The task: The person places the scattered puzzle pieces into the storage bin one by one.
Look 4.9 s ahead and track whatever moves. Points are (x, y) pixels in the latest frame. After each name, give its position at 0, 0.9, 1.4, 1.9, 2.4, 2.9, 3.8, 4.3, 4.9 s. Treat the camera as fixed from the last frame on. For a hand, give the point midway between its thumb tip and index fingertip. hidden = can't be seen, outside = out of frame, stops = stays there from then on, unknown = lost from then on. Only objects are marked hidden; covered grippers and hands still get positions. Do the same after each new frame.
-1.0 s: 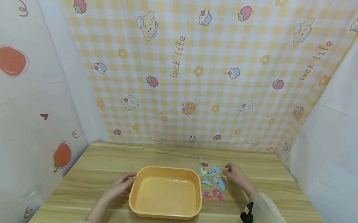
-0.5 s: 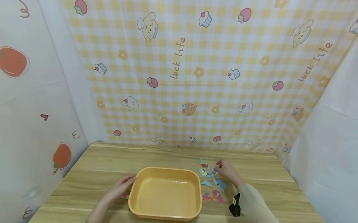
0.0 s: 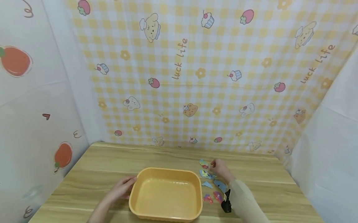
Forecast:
green and red puzzle piece: (204, 164) (203, 163) (203, 163) (203, 163) (202, 163) (190, 164) (172, 171) (168, 174) (163, 176)
right hand: (209, 168) (202, 167) (202, 168) (204, 164) (203, 164) (190, 164) (172, 173) (169, 175) (164, 176)

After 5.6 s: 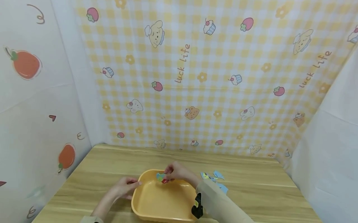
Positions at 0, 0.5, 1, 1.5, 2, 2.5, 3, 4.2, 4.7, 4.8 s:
green and red puzzle piece: (162, 178) (158, 181) (155, 183) (153, 188) stops
right hand: (162, 179) (159, 181) (156, 184) (155, 187) (155, 188) (155, 185) (171, 180) (208, 171) (219, 173) (219, 174)

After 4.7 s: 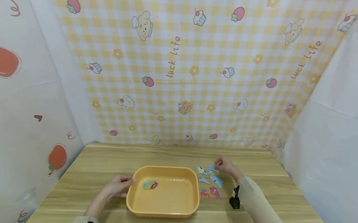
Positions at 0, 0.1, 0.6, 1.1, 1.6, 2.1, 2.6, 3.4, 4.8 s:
medium light blue puzzle piece: (213, 168) (213, 168) (212, 167) (212, 166) (214, 166) (213, 166) (203, 164) (185, 167) (166, 186)
right hand: (214, 168) (214, 168) (213, 170) (213, 170) (215, 168) (214, 168) (203, 165) (185, 167) (166, 184)

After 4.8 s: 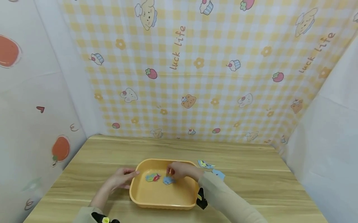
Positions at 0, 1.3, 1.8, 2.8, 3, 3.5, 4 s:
right hand: (168, 178) (198, 160) (204, 164) (204, 169) (204, 168) stops

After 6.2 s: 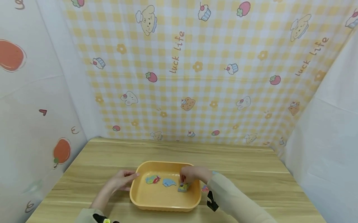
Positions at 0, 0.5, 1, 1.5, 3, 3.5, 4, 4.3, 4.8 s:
large light blue puzzle piece: (215, 172) (215, 172) (215, 172) (215, 172) (218, 176) (219, 176) (212, 166) (205, 164) (186, 165)
right hand: (181, 185) (180, 186) (177, 181) (190, 164) (217, 179) (218, 178) (209, 169) (202, 166) (183, 167)

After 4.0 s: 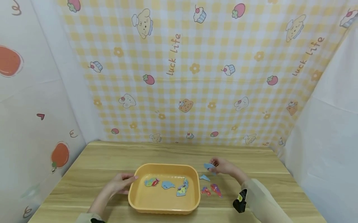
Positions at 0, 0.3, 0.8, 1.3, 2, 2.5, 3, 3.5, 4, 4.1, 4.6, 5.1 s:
large light blue puzzle piece: (210, 167) (203, 165) (184, 167) (171, 175) (155, 191) (148, 195) stops
right hand: (208, 170) (201, 168) (182, 169) (169, 177) (153, 191) (145, 193) (158, 175) (182, 162) (197, 167) (199, 169) (202, 179) (203, 180)

